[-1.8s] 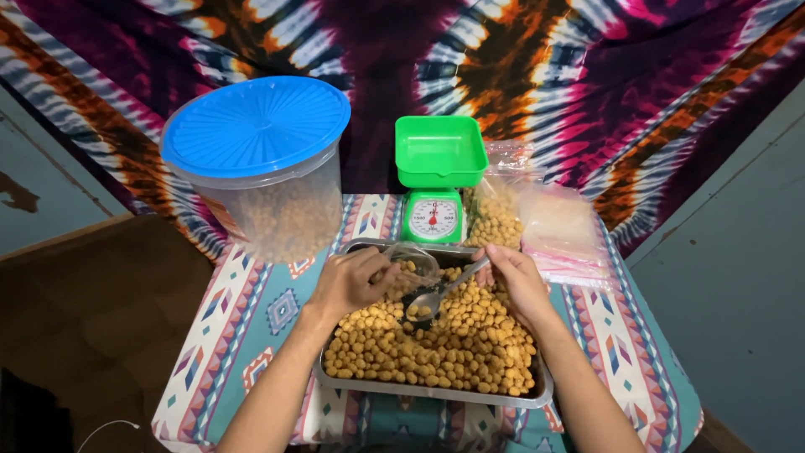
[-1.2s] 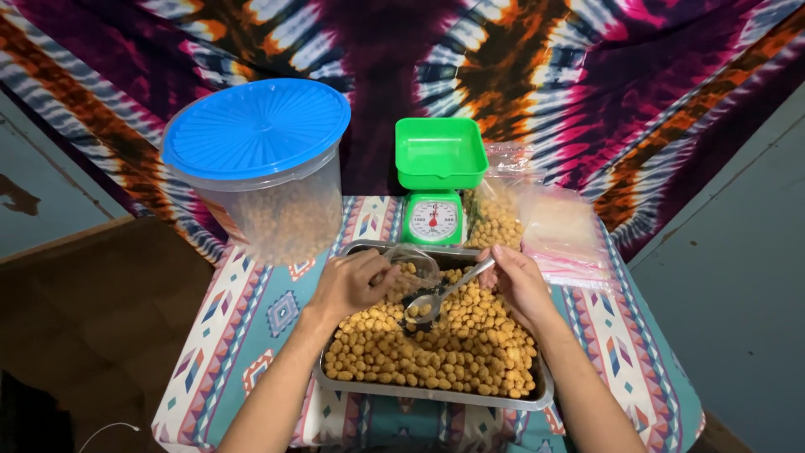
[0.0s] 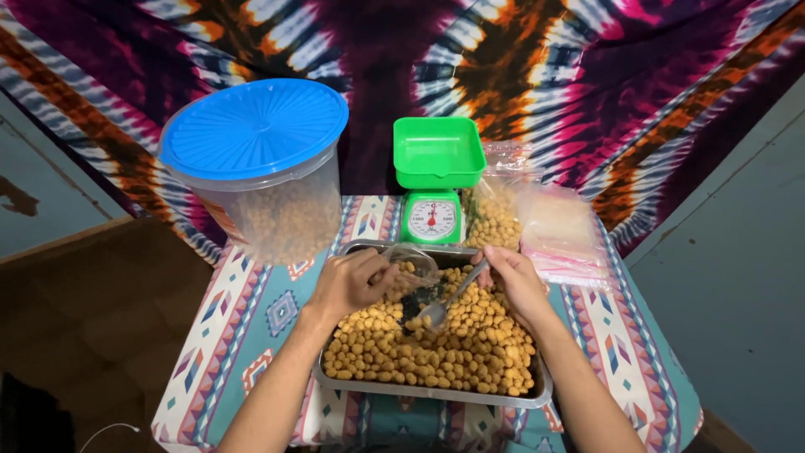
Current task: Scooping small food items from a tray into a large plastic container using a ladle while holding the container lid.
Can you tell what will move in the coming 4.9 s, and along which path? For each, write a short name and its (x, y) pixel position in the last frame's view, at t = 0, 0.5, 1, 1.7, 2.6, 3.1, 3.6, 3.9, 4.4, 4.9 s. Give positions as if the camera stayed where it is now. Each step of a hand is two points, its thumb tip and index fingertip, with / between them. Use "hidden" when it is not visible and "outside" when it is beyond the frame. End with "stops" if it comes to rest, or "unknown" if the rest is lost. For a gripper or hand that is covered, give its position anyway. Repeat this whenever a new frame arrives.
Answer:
metal spoon: (448, 301) (450, 304) (452, 272) (437, 305) (448, 290) (448, 268) (451, 287) (446, 277) (448, 263) (442, 280)
small clear plastic bag of snacks: (405, 273) (405, 273) (405, 272) (406, 273) (405, 272) (405, 273) (404, 270) (391, 264) (387, 256) (386, 256)
left hand: (394, 267)/(380, 277) (396, 267)/(380, 276) (395, 267)/(381, 277) (395, 268)/(380, 276) (395, 267)/(379, 276) (395, 268)/(379, 278) (393, 267)/(379, 275) (381, 252)/(373, 258) (374, 261)/(364, 224) (389, 294)/(375, 256)
right hand: (487, 246)/(473, 260) (494, 245)/(478, 260) (516, 238)/(494, 247) (465, 262)/(458, 286) (501, 243)/(481, 253) (512, 239)/(492, 246) (505, 241)/(487, 249) (493, 242)/(478, 250) (491, 246)/(477, 249) (478, 252)/(465, 255)

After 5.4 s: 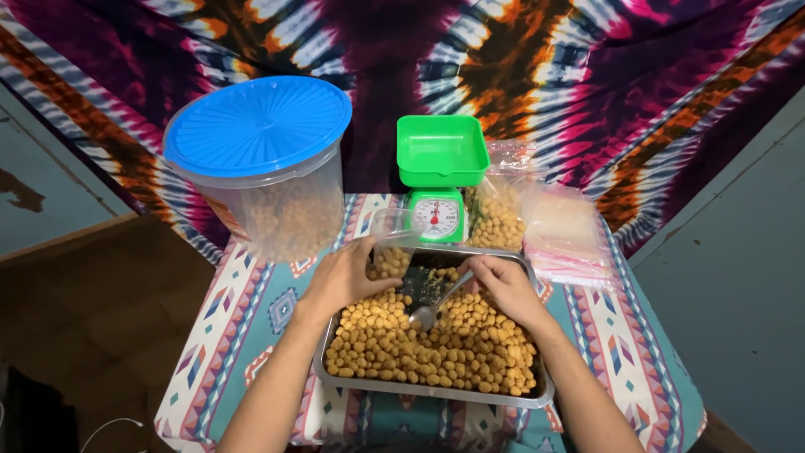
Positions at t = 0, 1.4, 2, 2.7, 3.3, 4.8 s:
metal spoon: (439, 303) (449, 245) (428, 247) (409, 253) (403, 243) hidden
round blue plastic lid: (259, 125) (259, 125) (259, 125) (259, 125) (259, 125) (240, 79)
left hand: (401, 291)/(376, 258) (402, 299)/(397, 257) (408, 291)/(389, 258) (408, 286)/(389, 255) (407, 280)/(382, 225) (201, 138)/(187, 140)
right hand: (469, 262)/(458, 276) (513, 242)/(498, 238) (440, 239)/(427, 238) (421, 250)/(409, 249) (411, 226)/(403, 224) (310, 101)/(320, 102)

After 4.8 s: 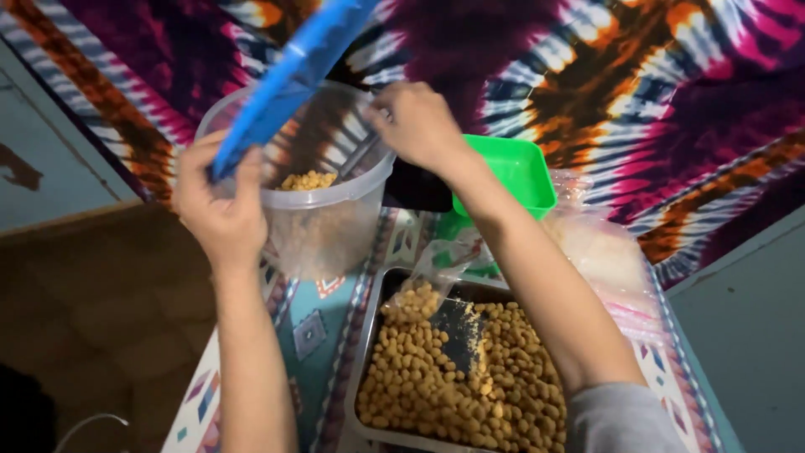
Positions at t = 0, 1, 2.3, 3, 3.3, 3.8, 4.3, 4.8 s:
round blue plastic lid: (292, 78) (110, 96) (128, 125) (128, 126) (126, 123) (135, 115) (117, 116) (83, 93)
metal ladle with gray handle: (356, 157) (315, 142) (321, 155) (351, 158) (352, 160) (342, 165) (330, 172) (335, 142)
left hand: (249, 148)/(232, 149) (156, 162)/(99, 162) (178, 161)/(130, 194) (189, 174)/(156, 181) (206, 175)/(169, 186) (217, 168)/(186, 178) (216, 156)/(137, 188) (211, 148)/(137, 166)
right hand: (365, 110)/(374, 111) (292, 118)/(307, 123) (299, 146)/(315, 142) (352, 145)/(358, 97) (353, 155)/(360, 112) (347, 185)/(352, 165) (350, 162)/(372, 133) (388, 116)/(401, 92)

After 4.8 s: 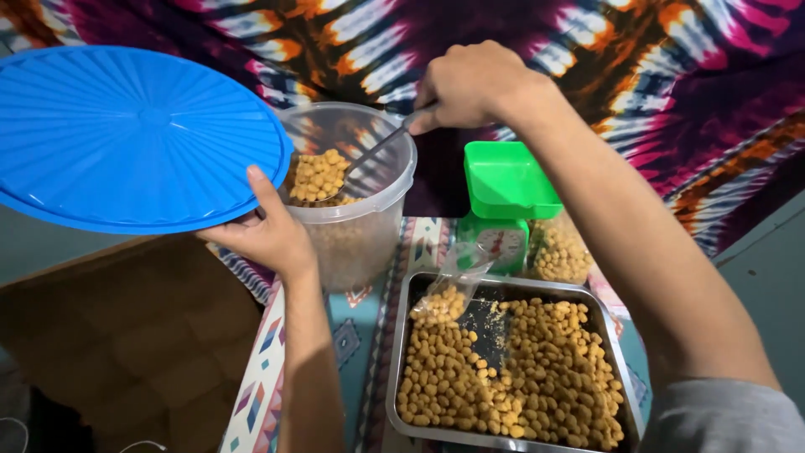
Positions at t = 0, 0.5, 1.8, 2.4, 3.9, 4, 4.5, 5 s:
round blue plastic lid: (136, 136) (158, 123) (172, 127) (159, 142) (195, 138) (201, 141) (203, 144) (193, 144)
metal ladle with gray handle: (361, 160) (404, 146) (584, 100) (386, 133) (356, 166) (347, 171) (362, 167) (338, 174)
left hand: (252, 175)/(189, 197) (275, 167)/(201, 189) (258, 171)/(189, 187) (246, 175)/(174, 197) stops
right hand: (410, 132)/(419, 109) (460, 125)/(462, 106) (672, 60)/(682, 61) (475, 131)/(473, 127) (344, 157)/(356, 153) (333, 169)/(338, 161) (343, 147)/(357, 150) (326, 181)/(332, 166)

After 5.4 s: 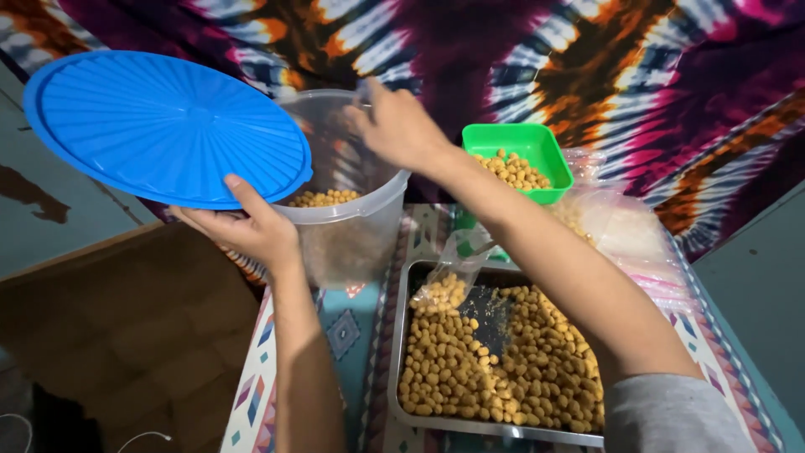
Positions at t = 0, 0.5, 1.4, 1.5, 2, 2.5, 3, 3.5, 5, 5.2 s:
round blue plastic lid: (172, 127) (180, 125) (178, 131) (180, 131) (169, 131) (144, 117) (169, 98) (231, 77) (258, 82) (255, 82)
metal ladle with gray handle: (367, 157) (380, 162) (372, 172) (371, 173) (366, 179) (388, 155) (423, 121) (430, 123) (629, 68) (614, 107)
left hand: (224, 180)/(171, 180) (222, 182)/(180, 178) (222, 173)/(166, 184) (220, 174)/(168, 182) (224, 172)/(178, 179) (232, 164)/(162, 180) (268, 148)/(194, 141) (327, 158)/(269, 145) (326, 155)/(281, 170) (324, 153)/(279, 171)
right hand: (349, 109)/(361, 104) (378, 152)/(382, 118) (353, 191)/(366, 166) (355, 209)/(364, 180) (370, 180)/(375, 163) (446, 124)/(432, 114) (505, 88)/(490, 75) (505, 95)/(492, 82) (737, 57)/(715, 35) (721, 96)/(698, 67)

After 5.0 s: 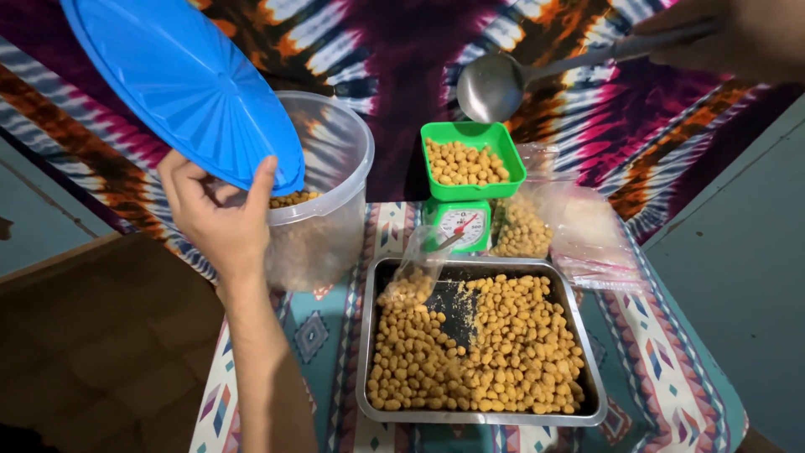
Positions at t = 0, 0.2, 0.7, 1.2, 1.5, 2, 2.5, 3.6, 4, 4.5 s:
round blue plastic lid: (191, 86) (188, 85) (104, 73) (45, 73) (61, 83) (76, 93) (71, 89) (74, 80) (77, 78) (107, 78)
metal ladle with gray handle: (566, 65) (555, 102) (420, 84) (329, 144) (313, 159) (295, 174) (295, 178) (342, 152) (359, 139) (385, 114)
left hand: (270, 158)/(222, 174) (267, 156)/(220, 175) (191, 164)/(105, 177) (180, 167)/(113, 178) (191, 160)/(116, 177) (182, 159)/(103, 174) (190, 158)/(112, 169) (222, 154)/(139, 158) (212, 158)/(144, 156) (215, 159)/(160, 149)
right hand: (658, 53)/(639, 33) (646, 90)/(626, 63) (534, 67)/(515, 52) (346, 121)/(358, 37) (301, 130)/(297, 116) (280, 149)/(286, 145) (283, 158)/(287, 169) (386, 83)/(384, 102) (423, 53)/(414, 78) (466, 25)/(451, 51)

